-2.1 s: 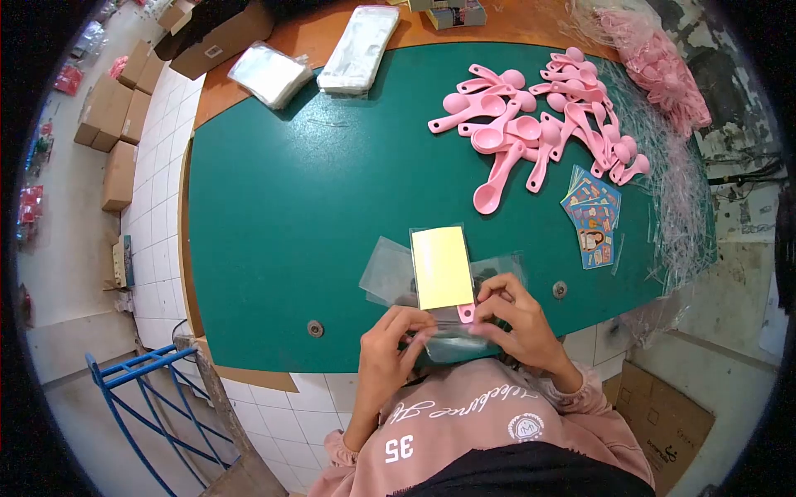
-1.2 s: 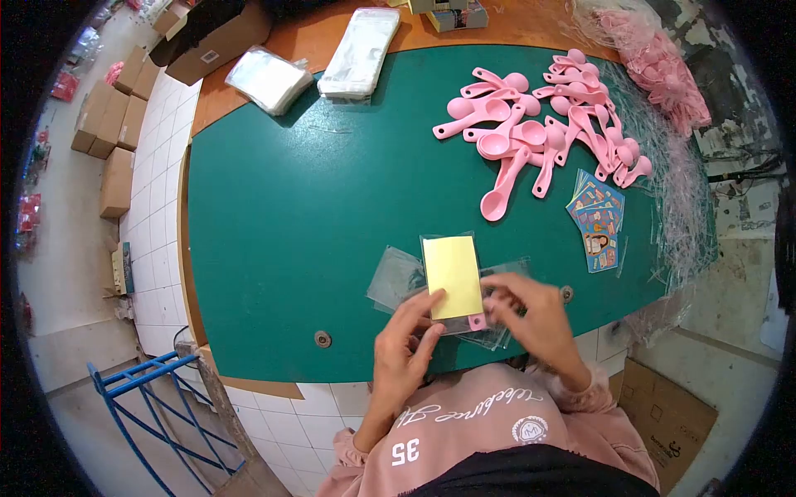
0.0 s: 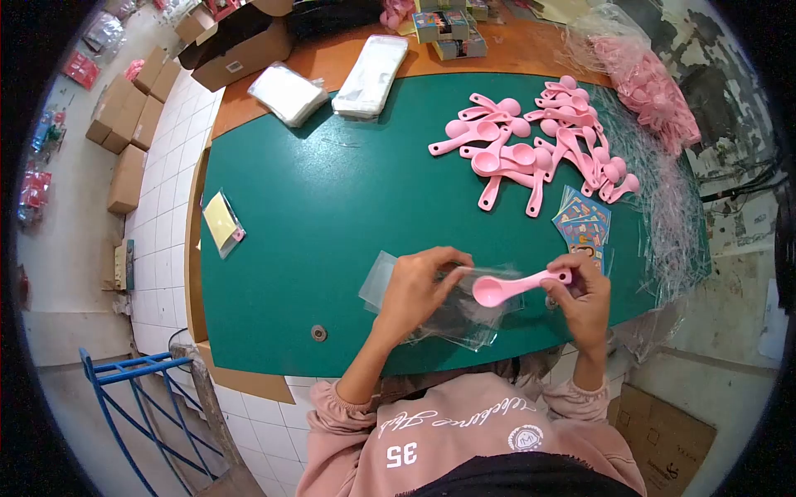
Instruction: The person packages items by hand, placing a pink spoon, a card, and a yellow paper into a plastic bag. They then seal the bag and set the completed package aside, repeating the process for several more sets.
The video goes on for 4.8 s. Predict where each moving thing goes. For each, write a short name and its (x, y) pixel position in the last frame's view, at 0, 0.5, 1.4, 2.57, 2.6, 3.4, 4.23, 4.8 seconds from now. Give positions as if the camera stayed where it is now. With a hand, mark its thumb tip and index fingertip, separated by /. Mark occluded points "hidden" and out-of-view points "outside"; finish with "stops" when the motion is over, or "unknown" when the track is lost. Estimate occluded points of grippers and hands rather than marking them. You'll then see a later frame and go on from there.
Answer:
pink plastic spoon: (517, 286) (540, 246) (450, 334) (440, 285) (440, 284) (473, 273) (459, 251) hidden
clear plastic bag: (470, 298) (452, 283) (464, 318) (455, 273) (455, 269) (484, 263) (445, 229) (446, 235)
blue picture card with yellow back: (587, 245) (587, 245) (587, 245) (511, 235) (520, 222) (480, 257) (445, 216) (445, 225)
left hand: (463, 272)/(464, 260) (466, 263)/(459, 238) (470, 300)/(479, 305) (463, 249)/(468, 251) (464, 248)/(470, 249) (448, 276)/(453, 220) (426, 290)/(411, 254) (426, 297)/(413, 251)
right hand: (545, 280)/(549, 262) (588, 254)/(606, 243) (526, 346)/(477, 309) (541, 229)/(533, 201) (546, 223)/(540, 193) (497, 255)/(511, 245) (461, 309)/(459, 287) (445, 313)/(449, 301)

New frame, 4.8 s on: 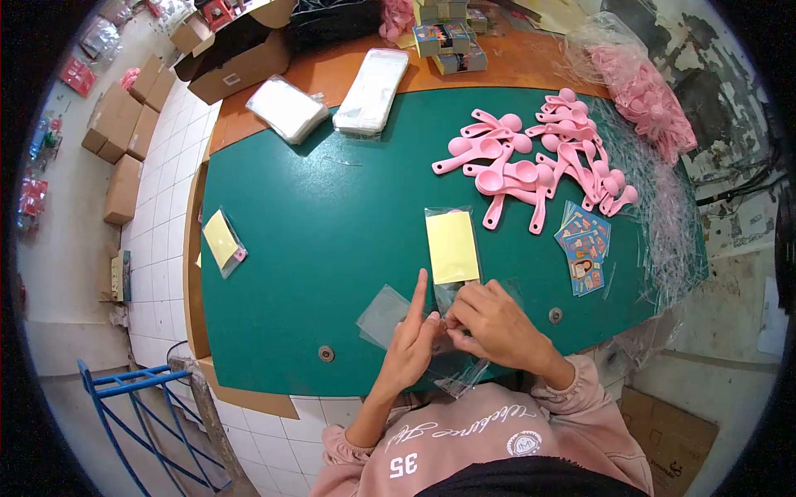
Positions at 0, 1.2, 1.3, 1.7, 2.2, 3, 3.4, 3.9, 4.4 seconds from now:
clear plastic bag: (453, 256) (460, 279) (461, 280) (460, 275) (455, 280) hidden hidden hidden hidden
blue picture card with yellow back: (451, 246) (460, 265) (461, 269) (462, 273) (456, 276) hidden hidden hidden hidden
pink plastic spoon: (496, 206) (496, 206) (496, 206) (496, 206) (496, 206) (496, 206) (499, 207) (558, 230) (538, 267)
clear plastic bag: hidden hidden hidden hidden hidden (486, 312) (501, 310) (491, 269) (498, 285)
left hand: (433, 317)/(419, 272) (441, 337)/(456, 319) (433, 332)/(443, 311) (454, 326)/(448, 322) (445, 321)/(441, 300) (192, 238)/(178, 226) (491, 303)/(492, 279) (490, 250)/(484, 228) (514, 272)/(514, 229)
right hand: (453, 332)/(457, 321) (490, 317)/(489, 305) (492, 321)/(490, 308) (491, 308)/(491, 306) (490, 308)/(486, 287) (531, 282)/(529, 270) (504, 224)/(490, 206) (605, 233)/(603, 218) (574, 247)/(576, 222)

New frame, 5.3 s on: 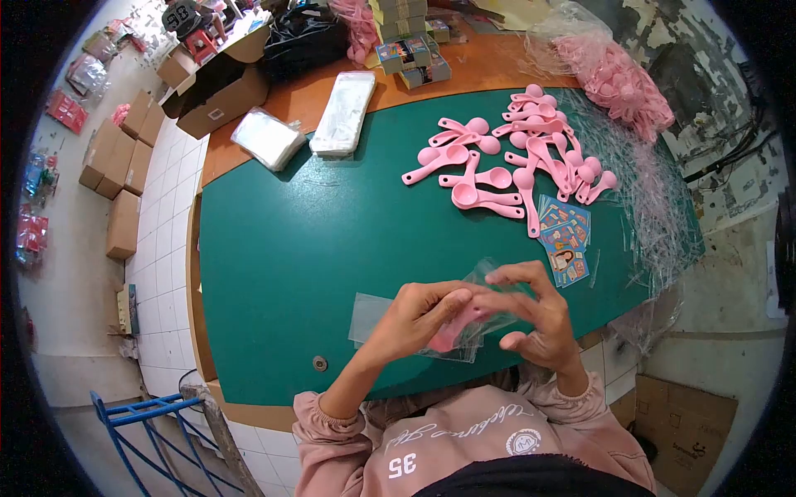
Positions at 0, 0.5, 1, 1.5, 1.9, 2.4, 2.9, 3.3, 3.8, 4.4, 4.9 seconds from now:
pink plastic spoon: (455, 326) (434, 325) (438, 322) (443, 340) (462, 326) (450, 327) (445, 321) (433, 322) (429, 326) (426, 324) (430, 331)
clear plastic bag: (470, 311) (455, 294) (453, 305) (461, 324) (475, 318) (457, 311) (456, 306) (456, 315) (449, 317) (446, 314) (455, 327)
blue picture card with yellow back: (567, 265) (569, 263) (513, 290) (478, 311) (480, 317) (456, 305) (453, 300) (458, 310) (451, 309) (447, 307) (450, 320)
left hand: (467, 293)/(481, 294) (435, 272)/(461, 275) (449, 285)/(465, 288) (462, 308)/(471, 293) (467, 317)/(450, 257) (413, 332)/(417, 286) (411, 319)/(412, 291) (407, 315)/(409, 302) (404, 321)/(403, 298) (411, 329)/(403, 305) (417, 330)/(407, 301)
right hand: (493, 353)/(482, 303) (572, 261)/(587, 241) (533, 279)/(530, 256) (492, 318)/(488, 295) (480, 320)/(463, 303) (487, 308)/(489, 299) (482, 303)/(481, 291) (473, 317)/(468, 301) (471, 323)/(476, 315) (468, 308)/(479, 301) (462, 334)/(488, 327)

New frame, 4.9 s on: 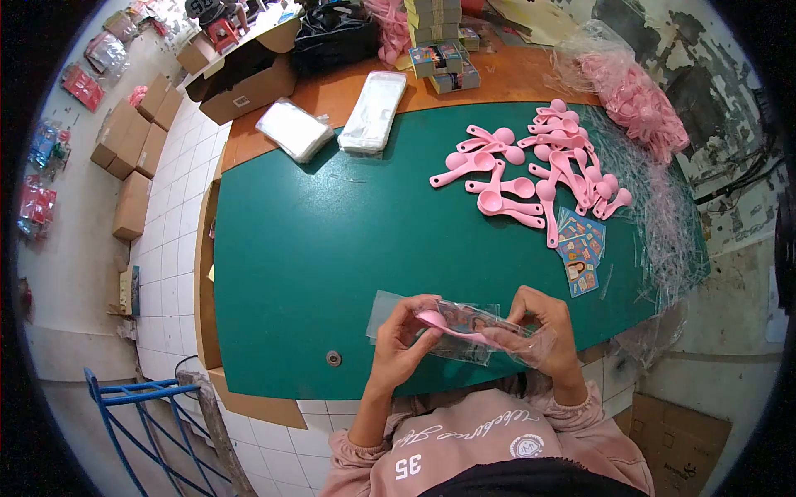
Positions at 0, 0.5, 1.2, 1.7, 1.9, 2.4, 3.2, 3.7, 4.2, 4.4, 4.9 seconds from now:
pink plastic spoon: (455, 331) (461, 333) (456, 307) (458, 308) (461, 307) (458, 309) (439, 305) (440, 308) (442, 306) (444, 304) (450, 317)
clear plastic bag: (479, 328) (480, 330) (437, 281) (436, 284) (438, 285) (436, 282) (414, 284) (414, 281) (421, 290) stops
blue picture card with yellow back: (475, 321) (480, 321) (436, 273) (436, 276) (438, 277) (435, 276) (413, 277) (414, 277) (416, 277) (418, 275) (420, 284)
left hand: (439, 330)/(432, 301) (438, 329)/(435, 303) (436, 339)/(412, 298) (439, 345)/(413, 296) (438, 345)/(410, 297) (434, 333)/(402, 291) (407, 347)/(393, 315) (421, 335)/(407, 302) (420, 338)/(429, 329) (422, 338)/(431, 330) (417, 339)/(417, 328)
right hand: (486, 335)/(511, 329) (492, 336)/(497, 322) (463, 356)/(454, 328) (458, 361)/(459, 348) (449, 357)/(450, 343) (451, 356)/(449, 344) (431, 353)/(430, 340) (433, 352)/(435, 343) (667, 187)/(666, 185) (576, 261)/(581, 230) (461, 328)/(459, 315)

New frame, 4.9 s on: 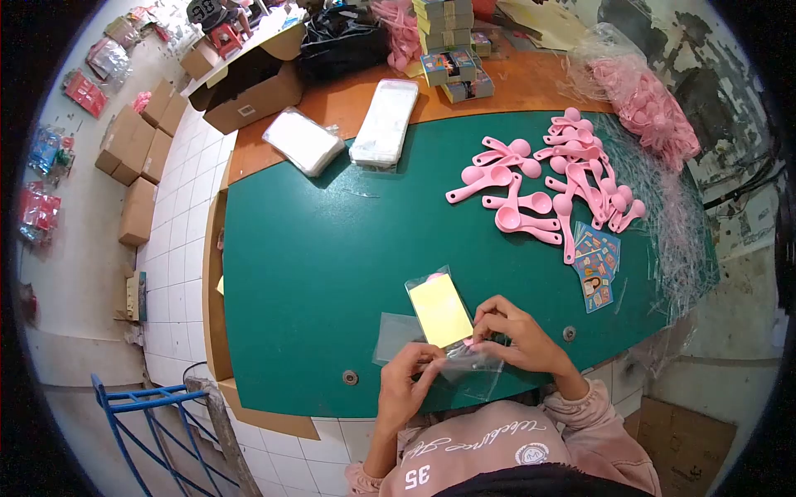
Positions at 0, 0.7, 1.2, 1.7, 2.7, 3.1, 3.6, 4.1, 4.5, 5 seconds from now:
pink plastic spoon: (469, 340) (471, 333) (317, 301) (284, 281) stops
clear plastic bag: (442, 313) (440, 306) (293, 286) (262, 279) stops
blue picture card with yellow back: (440, 309) (439, 306) (291, 285) (260, 277) stops
pink plastic spoon: (526, 229) (526, 229) (528, 229) (561, 253) (501, 339) (455, 366) (455, 363) (471, 373) (485, 380) (477, 365)
clear plastic bag: hidden hidden (445, 351) (464, 352) (480, 358) (477, 342) (479, 343) (495, 360) (501, 372) (490, 355)
blue picture card with yellow back: hidden hidden (603, 281) (603, 281) (603, 281) (603, 281) (612, 267) (520, 360) (510, 364) (487, 357)
left hand: (435, 359)/(434, 349) (438, 345)/(426, 338) (319, 326)/(303, 302) (471, 349)/(472, 341) (476, 344)/(482, 333) (469, 329)/(487, 331) (469, 332)/(484, 331) (487, 350)/(494, 338) (481, 369)/(473, 310) (441, 374)/(449, 344)
right hand: (479, 349)/(477, 337) (476, 321)/(478, 307) (549, 247)/(550, 229) (586, 257)/(585, 249) (529, 321)/(538, 307) (566, 320)/(564, 297) (621, 285)/(628, 269) (538, 342)/(520, 324) (509, 358)/(518, 350) (515, 340)/(517, 332)

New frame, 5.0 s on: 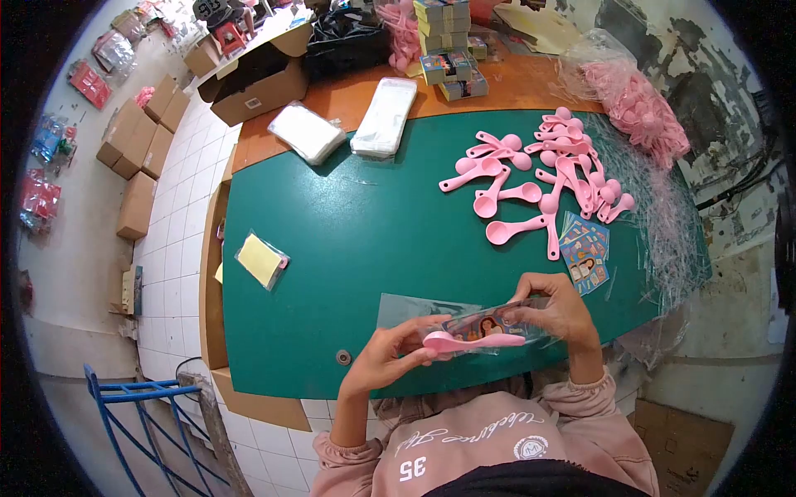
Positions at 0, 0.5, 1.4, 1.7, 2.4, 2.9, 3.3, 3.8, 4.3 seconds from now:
pink plastic spoon: (470, 342) (458, 336) (471, 286) (471, 289) (480, 313) (474, 317) (477, 315) stops
clear plastic bag: (483, 331) (474, 326) (456, 267) (455, 267) (458, 290) (457, 297) (460, 294) stops
blue picture card with yellow back: (479, 326) (469, 321) (453, 254) (454, 254) (461, 281) stops
left hand: (434, 349)/(442, 320) (430, 336)/(434, 317) (432, 326)/(419, 295) (440, 337)/(422, 300) (453, 335)/(438, 292) (449, 336)/(460, 321) (446, 337)/(460, 329) (456, 335)/(451, 328) (453, 326)/(444, 311)
right hand: (507, 315)/(509, 308) (496, 321)/(493, 309) (464, 342)/(463, 315) (458, 346)/(457, 331) (474, 360)/(477, 349) (668, 230)/(671, 213) (482, 335)/(483, 314) (488, 313)/(491, 311) (487, 312)/(485, 288)

